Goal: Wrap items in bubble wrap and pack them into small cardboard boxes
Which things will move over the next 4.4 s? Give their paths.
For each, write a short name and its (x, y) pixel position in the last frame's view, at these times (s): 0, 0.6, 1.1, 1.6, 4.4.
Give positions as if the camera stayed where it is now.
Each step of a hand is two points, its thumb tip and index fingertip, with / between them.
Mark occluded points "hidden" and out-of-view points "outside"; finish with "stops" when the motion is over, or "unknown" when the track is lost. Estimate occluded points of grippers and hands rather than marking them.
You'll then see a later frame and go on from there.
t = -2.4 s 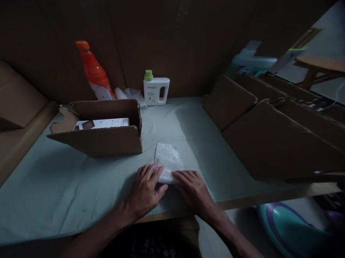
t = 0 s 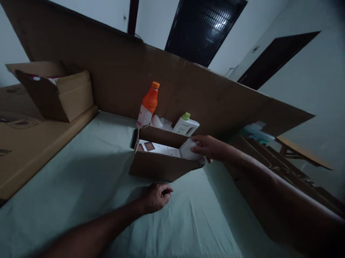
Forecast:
bubble wrap piece: (189, 150) (183, 152) (183, 153) (183, 153) hidden
left hand: (171, 197)/(174, 194) (171, 198)/(174, 195) (172, 198)/(174, 195) (141, 172)/(131, 153) (159, 174)/(157, 166)
right hand: (190, 147)/(189, 145) (183, 153)/(183, 150) (187, 151)/(189, 152) (183, 174)/(182, 163) (209, 186)/(207, 182)

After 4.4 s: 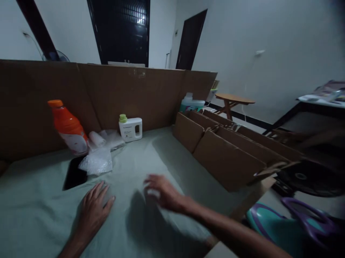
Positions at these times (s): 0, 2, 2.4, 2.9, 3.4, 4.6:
cardboard box with red packets: (191, 130) (142, 153) (145, 154) (139, 156) (130, 150) (124, 148)
bubble wrap strip: (97, 138) (97, 138) (97, 137) (78, 157) (100, 168) (126, 206)
left hand: (109, 195)/(108, 186) (113, 186)/(113, 166) (102, 139)/(97, 137) (69, 161)/(67, 152) (93, 175)/(98, 177) outside
right hand: (159, 177)/(156, 174) (152, 173)/(155, 167) (152, 173)/(155, 171) (149, 175)/(152, 168) (140, 165)/(144, 159) (142, 193)/(142, 194)

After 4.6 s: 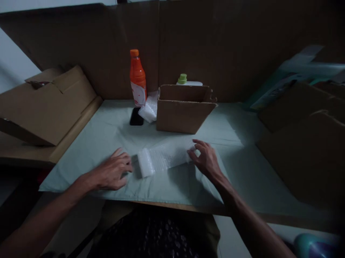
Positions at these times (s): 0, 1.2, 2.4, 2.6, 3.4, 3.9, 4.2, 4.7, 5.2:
bubble wrap strip: (166, 157) (163, 170) (166, 159) (166, 157) (161, 160) (157, 161) (160, 167) (185, 151) (195, 102)
left hand: (127, 177)/(134, 176) (156, 214)/(158, 217) (159, 170)/(164, 166) (159, 177)/(163, 170) (156, 167)/(160, 162) (151, 167)/(147, 154) (156, 168)/(150, 152) (165, 123)/(164, 102) (162, 117)/(168, 114)
right hand: (185, 152)/(184, 154) (176, 142)/(175, 136) (176, 184)/(172, 176) (173, 181)/(168, 177) (173, 173)/(169, 165) (167, 170)/(161, 163) (168, 174)/(166, 162) (191, 152)/(189, 153) (200, 103)/(203, 103)

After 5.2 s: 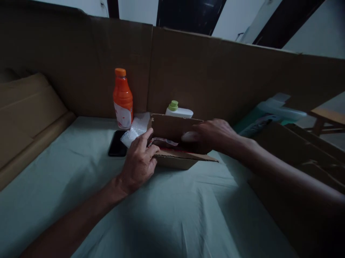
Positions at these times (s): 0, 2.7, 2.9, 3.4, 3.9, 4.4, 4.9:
cardboard box with red packets: (178, 144) (51, 192) (60, 147) (64, 116) (62, 114) (60, 117) (60, 117)
bubble wrap strip: (190, 137) (73, 208) hidden hidden hidden hidden hidden
left hand: (150, 155)/(158, 152) (29, 257)/(39, 248) (42, 184)/(47, 171) (69, 161)/(63, 148) (70, 161)/(66, 148) (64, 163)/(63, 149) unknown

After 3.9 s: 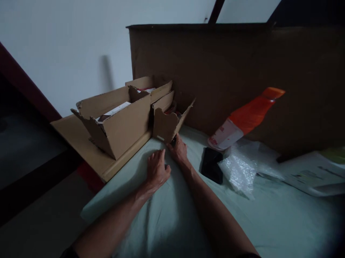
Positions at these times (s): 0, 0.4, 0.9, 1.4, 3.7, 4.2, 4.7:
bubble wrap sheet: (247, 153) (247, 153) (247, 153) (247, 153) (247, 153) (231, 149) (160, 238)
right hand: (169, 144)/(174, 133) (168, 167)/(169, 159) (198, 251)/(201, 229) unknown

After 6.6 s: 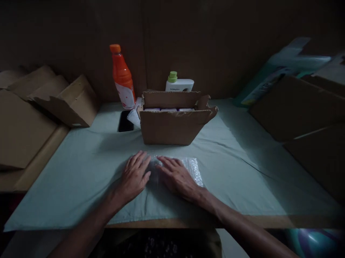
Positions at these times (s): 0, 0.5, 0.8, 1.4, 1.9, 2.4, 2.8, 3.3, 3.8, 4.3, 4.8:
cardboard box with white and purple packs: (174, 120) (174, 120) (174, 120) (174, 120) (174, 120) (174, 120) (174, 120) (174, 120) (188, 129) (64, 152) (53, 140)
bubble wrap sheet: (167, 170) (166, 169) (165, 171) (181, 87) (172, 109) (177, 107) (174, 110) stops
left hand: (145, 170)/(148, 158) (138, 165)/(135, 154) (136, 167)/(138, 164) (121, 105)/(126, 84) (144, 110)/(147, 113) (158, 96)/(162, 100) (163, 114)/(165, 116) (134, 117)/(128, 105) (166, 143)/(150, 120) (51, 178)/(29, 176) (54, 167)/(15, 171)
right hand: (166, 174)/(159, 165) (202, 166)/(202, 158) (192, 164)/(192, 163) (231, 99)/(225, 91) (201, 111)/(202, 115) (201, 93)/(201, 96) (187, 114)/(184, 117) (219, 122)/(220, 112) (208, 143)/(208, 129) (88, 145)/(93, 127) (83, 141)/(88, 125)

